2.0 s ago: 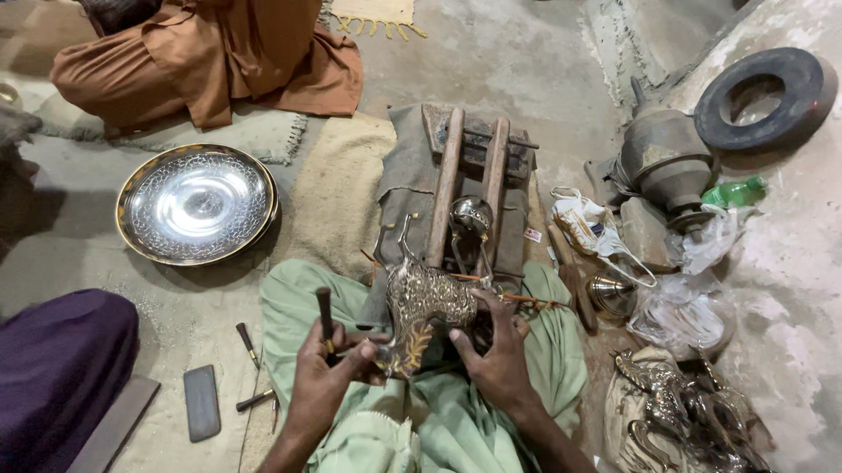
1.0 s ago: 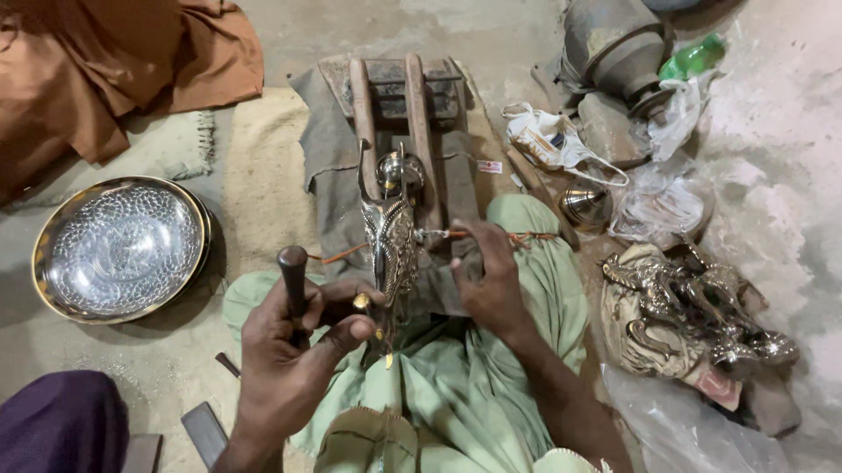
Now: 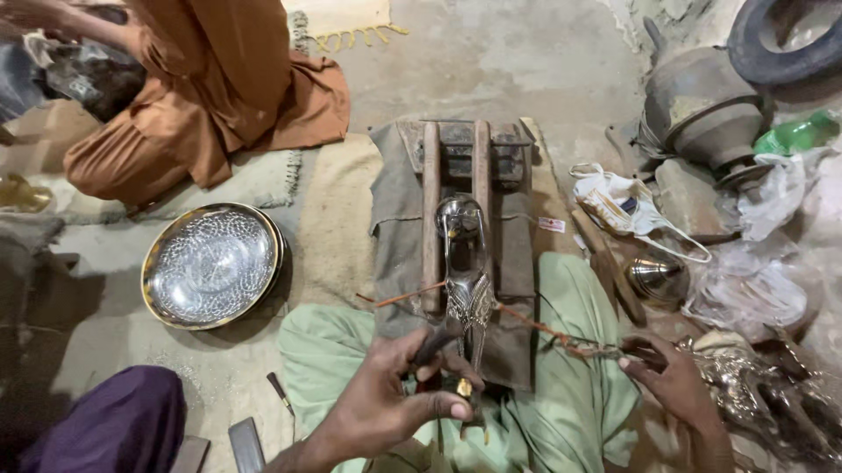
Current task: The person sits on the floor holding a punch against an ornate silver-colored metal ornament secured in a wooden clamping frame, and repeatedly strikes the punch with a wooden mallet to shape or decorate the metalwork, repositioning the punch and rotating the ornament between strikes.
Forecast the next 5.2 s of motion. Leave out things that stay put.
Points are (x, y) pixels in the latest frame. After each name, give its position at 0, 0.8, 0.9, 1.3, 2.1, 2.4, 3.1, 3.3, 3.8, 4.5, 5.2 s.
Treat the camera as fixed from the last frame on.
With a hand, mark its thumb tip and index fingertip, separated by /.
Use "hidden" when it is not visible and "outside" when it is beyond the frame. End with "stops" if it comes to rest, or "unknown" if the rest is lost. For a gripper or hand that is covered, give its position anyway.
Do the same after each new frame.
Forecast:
ornate silver deer ornament with ball base: (466, 289) (456, 314) stops
dark metal punch: (432, 347) (328, 300) (344, 233) (439, 200) (457, 201) (457, 199) (462, 201) (460, 191) (459, 196) (464, 201) (471, 189)
thick wooden mallet bar: (603, 269) (603, 269) (603, 269) (640, 231) (525, 157) (488, 132) (508, 158) (513, 93) (560, 143) (563, 156) (604, 184)
left hand: (462, 405)/(451, 342) (362, 312)/(358, 315) (367, 262)/(364, 264) (455, 226)/(444, 191) (460, 219)/(447, 174) (461, 220)/(448, 176) (463, 216)/(452, 171) (460, 218)/(449, 168) (461, 220)/(451, 171) (456, 221)/(459, 176) (468, 219)/(474, 176)
right hand: (614, 348)/(613, 325) (600, 328)/(617, 314) (602, 325)/(617, 317) (615, 277)/(639, 255) (624, 158)/(625, 148) (590, 144)/(584, 136) (607, 153)/(603, 151) (606, 154)/(583, 136) (683, 149)/(670, 134) (686, 175)/(658, 154) (605, 240)/(629, 219)

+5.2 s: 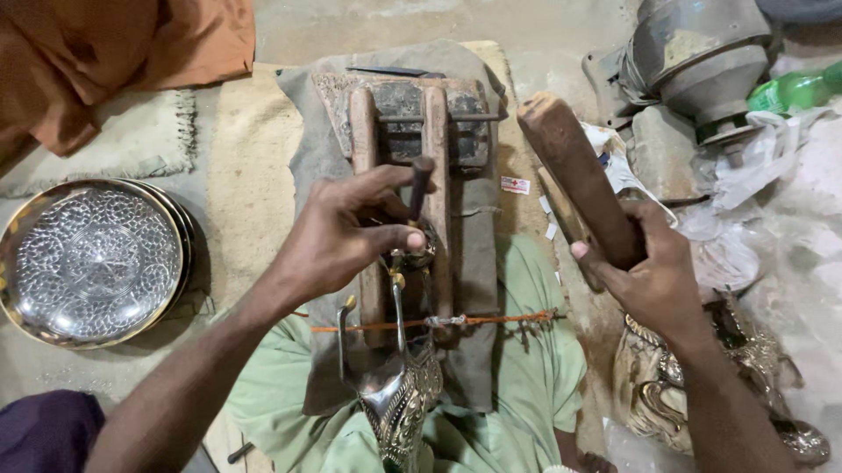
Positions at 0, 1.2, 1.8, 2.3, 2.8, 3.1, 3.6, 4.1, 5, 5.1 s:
dark metal punch: (417, 196) (449, 207) (448, 206) (444, 203) (432, 198) (414, 191) (412, 191) (413, 194) (414, 200) (413, 203)
thick wooden mallet bar: (584, 187) (565, 189) (549, 189) (549, 184) (549, 180) (561, 151) (528, 126) (580, 93) (542, 115) (528, 160)
left hand: (414, 239)/(421, 176) (409, 220)/(456, 195) (423, 227)/(456, 190) (411, 231)/(453, 186) (424, 236)/(436, 180) (418, 235)/(415, 164) (403, 234)/(409, 167) (414, 233)/(423, 163) (404, 234)/(416, 178) (406, 234)/(418, 180)
right hand: (576, 244)/(604, 214) (602, 222)/(611, 185) (612, 224)/(612, 186) (609, 218)/(607, 182) (618, 209)/(608, 173) (608, 191)/(610, 147) (612, 158)/(593, 119) (600, 160)/(611, 122) (602, 179)/(601, 131) (605, 164)/(593, 129)

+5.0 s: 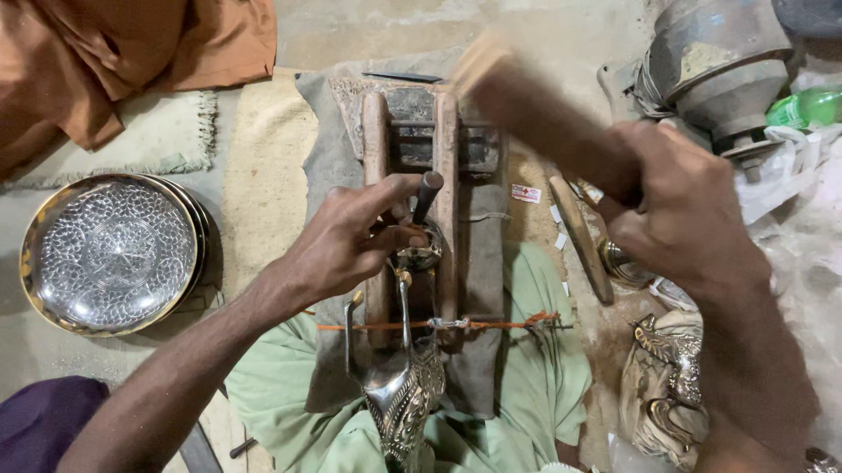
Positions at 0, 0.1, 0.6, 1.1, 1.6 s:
thick wooden mallet bar: (555, 121) (539, 165) (585, 142) (623, 109) (681, 94)
right hand: (614, 187)/(614, 137) (618, 171)/(606, 135) (614, 177)/(626, 140) (612, 166)/(631, 130) (619, 178)/(651, 127)

